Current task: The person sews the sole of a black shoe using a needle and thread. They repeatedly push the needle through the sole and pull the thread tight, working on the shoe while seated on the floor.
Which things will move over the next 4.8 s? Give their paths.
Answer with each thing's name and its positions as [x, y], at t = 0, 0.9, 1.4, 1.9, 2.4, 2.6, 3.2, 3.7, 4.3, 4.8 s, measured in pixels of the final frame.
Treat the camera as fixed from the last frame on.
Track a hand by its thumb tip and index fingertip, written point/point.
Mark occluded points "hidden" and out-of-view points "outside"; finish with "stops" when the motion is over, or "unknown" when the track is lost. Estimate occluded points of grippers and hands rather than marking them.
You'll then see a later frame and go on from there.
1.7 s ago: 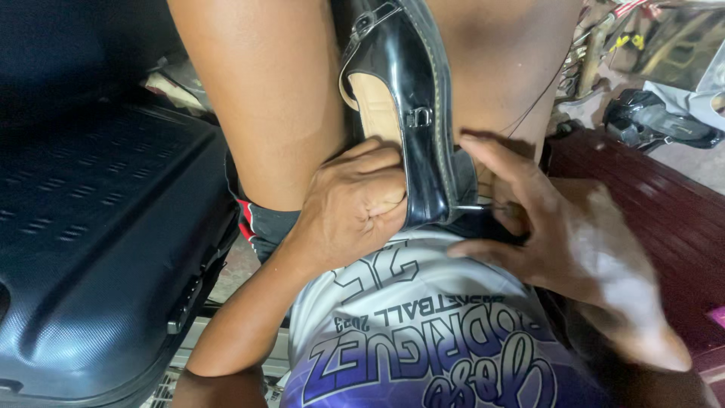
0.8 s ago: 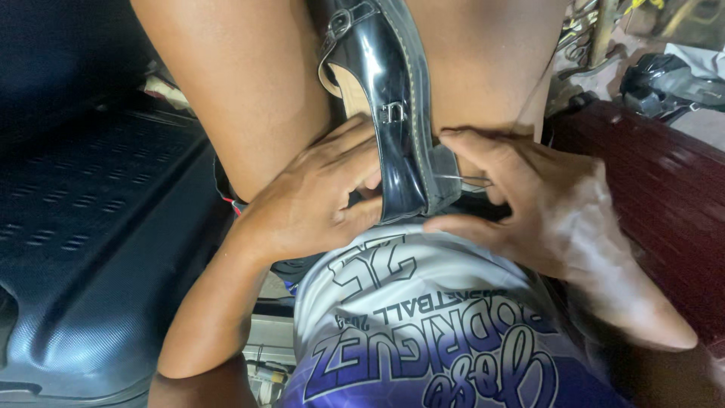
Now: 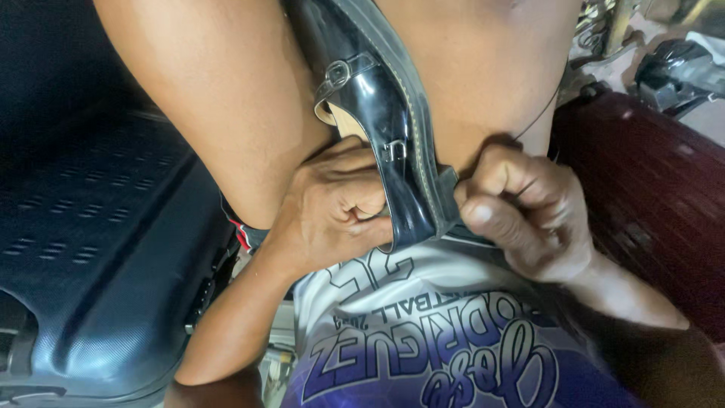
black buckled leather shoe: [379, 122] [377, 115] [379, 115] [386, 122] [377, 128] [395, 122] [397, 120] [377, 125] [383, 122] [371, 120]
wooden-handled stitching awl: [507, 199] [483, 206] [480, 210] [475, 208] [485, 209] [497, 206] [502, 203] [486, 208] [477, 207] [483, 201]
black sewing thread: [537, 118] hidden hidden [533, 141] [297, 198] [296, 230] [358, 239] [369, 232] [454, 177] [475, 173]
left hand: [406, 224]/[395, 206] [396, 210]/[408, 168] [391, 212]/[404, 162] [389, 221]/[407, 161] [276, 230]/[274, 235] [195, 223]/[186, 232] [347, 249]/[330, 227] [357, 213]/[372, 209] [390, 214]/[403, 200] [386, 217]/[402, 205]
right hand: [477, 207]/[492, 224] [496, 211]/[472, 196] [492, 219]/[464, 192] [479, 207]/[473, 206] [458, 209]/[476, 210] [472, 211]/[484, 208] [475, 207]/[485, 206] [466, 212]/[480, 208] [464, 210]/[478, 202] [461, 215]/[512, 189]

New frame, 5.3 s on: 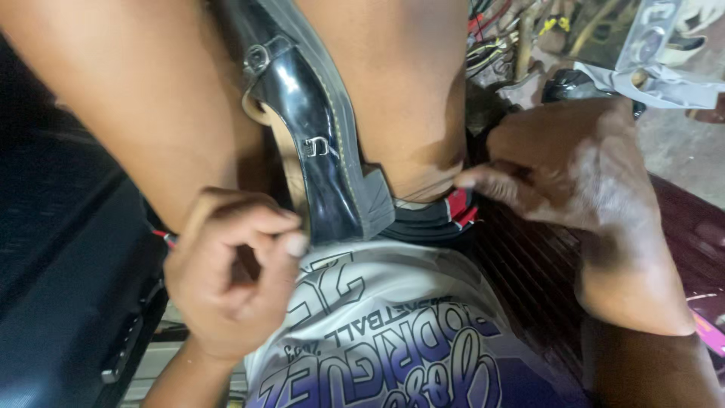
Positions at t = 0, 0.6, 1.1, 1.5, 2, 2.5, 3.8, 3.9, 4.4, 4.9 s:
black buckled leather shoe: [308, 122] [293, 133] [297, 140] [302, 144] [284, 147] [294, 137] [314, 112] [312, 111] [311, 108] [301, 112]
wooden-handled stitching awl: [498, 170] [438, 251] [434, 233] [437, 227] [440, 220] [424, 250] [412, 195] [412, 197] [447, 213] [389, 184]
black sewing thread: [431, 186] [388, 235] [390, 259] [419, 170] [383, 199] [408, 154] [310, 196] [430, 124] [427, 122] [418, 124]
left hand: [308, 224]/[294, 210] [359, 235]/[356, 222] [378, 272]/[364, 190] [384, 284]/[344, 188] [381, 274]/[314, 158] [313, 235]/[297, 198] [257, 219]/[246, 201] [332, 225]/[330, 187] [329, 196]/[325, 196] [303, 203]/[286, 198]
right hand: [465, 184]/[544, 176] [405, 278]/[438, 245] [403, 251]/[405, 232] [437, 183]/[430, 169] [440, 182]/[413, 158] [407, 254]/[390, 208] [359, 227]/[381, 157] [354, 229]/[375, 155] [403, 252]/[392, 155] [348, 225]/[381, 169]

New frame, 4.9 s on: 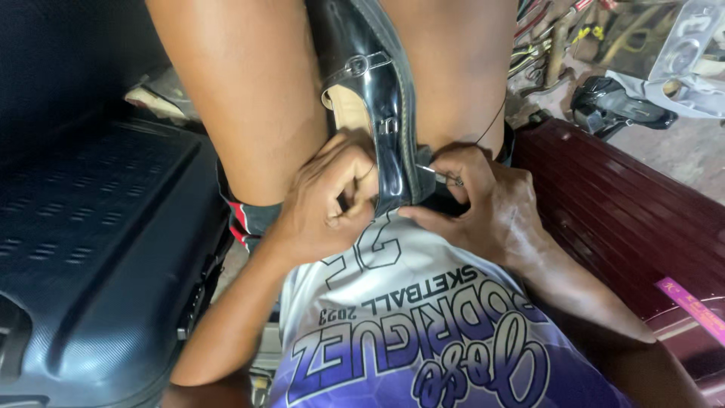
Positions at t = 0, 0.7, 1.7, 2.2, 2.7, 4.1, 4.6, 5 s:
black buckled leather shoe: [374, 108] [383, 107] [383, 121] [379, 125] [388, 128] stops
wooden-handled stitching awl: [447, 180] [491, 177] [470, 207] [460, 204] [461, 204] [472, 200] [460, 205] [459, 205]
black sewing thread: [489, 125] [503, 121] hidden hidden hidden [361, 215] [370, 199] [371, 202]
left hand: [366, 192]/[355, 186] [388, 199]/[387, 185] [375, 217]/[396, 169] [376, 216]/[393, 173] [383, 214]/[409, 163] [316, 203]/[325, 203] [386, 204]/[398, 192] [385, 208]/[395, 199]
right hand: [403, 216]/[442, 165] [473, 176]/[477, 202] [480, 207]/[452, 190] [472, 205]/[444, 189] [453, 216]/[462, 189] [450, 199]/[461, 205] [445, 215]/[455, 208] [474, 211]/[493, 179]

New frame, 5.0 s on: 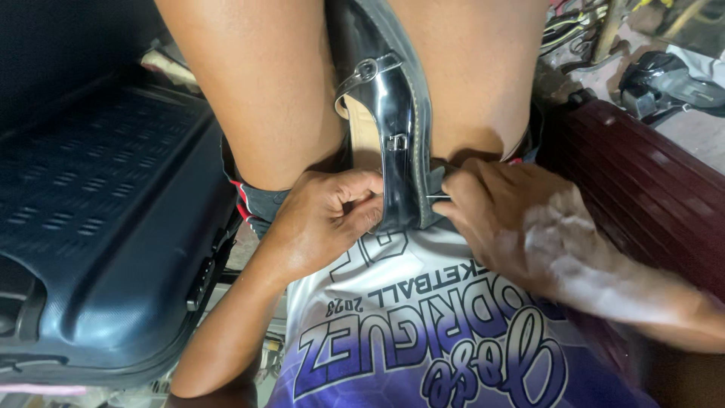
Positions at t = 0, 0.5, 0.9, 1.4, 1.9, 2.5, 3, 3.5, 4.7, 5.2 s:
wooden-handled stitching awl: [467, 199] [515, 182] [535, 190] [539, 250] [462, 214] [476, 216] [487, 218] [460, 200] [467, 184] [535, 169]
black sewing thread: [374, 197] [465, 188] [487, 193] [483, 216] [452, 243] [447, 239] [498, 137] [500, 131] [512, 130] [512, 117]
left hand: [386, 206]/[397, 197] [383, 196]/[388, 178] [458, 236]/[448, 197] [425, 228]/[461, 175] [450, 251]/[449, 142] [452, 253]/[444, 128] [366, 214]/[379, 167] [375, 201]/[329, 222] [361, 184]/[339, 211] [381, 200]/[381, 185]
right hand: [483, 206]/[505, 174] [500, 182]/[567, 128] [492, 208]/[547, 186] [527, 283]/[517, 268] [428, 201]/[431, 200] [516, 189]/[506, 173] [487, 218]/[461, 192] [400, 227]/[428, 166] [427, 229]/[451, 169] [510, 189]/[501, 211]

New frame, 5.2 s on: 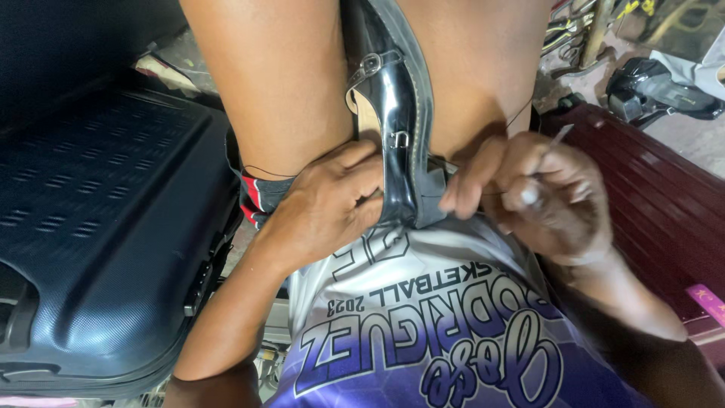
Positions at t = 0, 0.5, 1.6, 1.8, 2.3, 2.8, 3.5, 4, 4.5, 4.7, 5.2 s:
black buckled leather shoe: [393, 116] [399, 122] [394, 120] [395, 120] [396, 119] [398, 120] [398, 121] [400, 117] [393, 114] [380, 124] [368, 135]
wooden-handled stitching awl: [542, 165] [504, 173] [471, 194] [470, 198] [472, 196] [474, 196] [475, 192] [468, 195] [491, 193] [491, 193] [462, 193]
black sewing thread: [517, 116] [270, 172] [270, 172] [270, 172] [270, 172] [270, 172] [270, 172] [270, 172] [323, 190] hidden hidden
left hand: [387, 198]/[387, 183] [388, 206]/[396, 185] [382, 214]/[403, 157] [385, 215]/[403, 160] [386, 214]/[402, 162] [388, 214]/[403, 164] [390, 214]/[407, 160] [387, 213]/[408, 158] [241, 192]/[216, 174] [361, 209]/[357, 186] [319, 177]/[335, 173]
right hand: [518, 185]/[507, 207] [505, 162]/[494, 181] [490, 181]/[473, 164] [481, 202]/[451, 186] [482, 209]/[468, 173] [473, 221]/[462, 183] [486, 207]/[495, 171] [431, 198]/[465, 191] [568, 124]/[579, 112] [567, 119]/[556, 80] [449, 202]/[450, 189]

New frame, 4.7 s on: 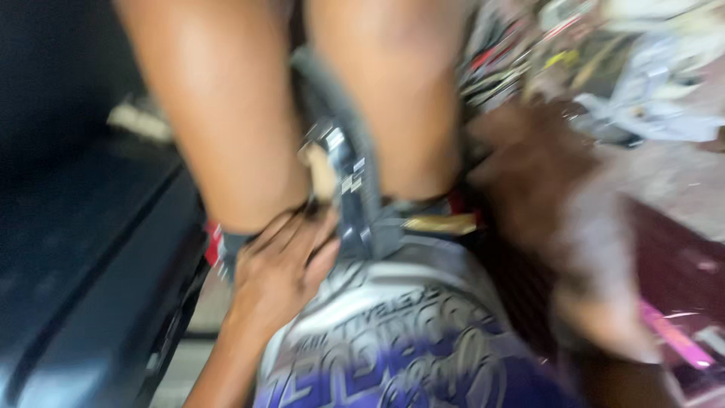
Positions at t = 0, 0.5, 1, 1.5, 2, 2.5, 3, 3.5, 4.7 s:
black buckled leather shoe: [342, 168] [337, 176] [336, 172] [345, 169] [351, 179] [367, 156] [372, 155] [351, 156] [446, 215]
wooden-handled stitching awl: [436, 224] [417, 226] [415, 221] [428, 222] [445, 214] [486, 212] [458, 228] [443, 228] hidden
left hand: [331, 245]/[325, 224] [293, 216]/[308, 211] [328, 232]/[335, 219] [342, 230]/[350, 220] [350, 234]/[352, 225] [422, 253]/[416, 222] [380, 226]/[385, 196] [394, 260]/[397, 181] [461, 303]/[467, 232]
right hand: [501, 158]/[487, 127] [409, 234]/[409, 223] [408, 236]/[408, 228] [393, 253]/[415, 217] [418, 227]/[457, 208] [443, 222]/[501, 214] [414, 249]/[419, 194] [405, 249]/[413, 233] [505, 269]/[497, 250]

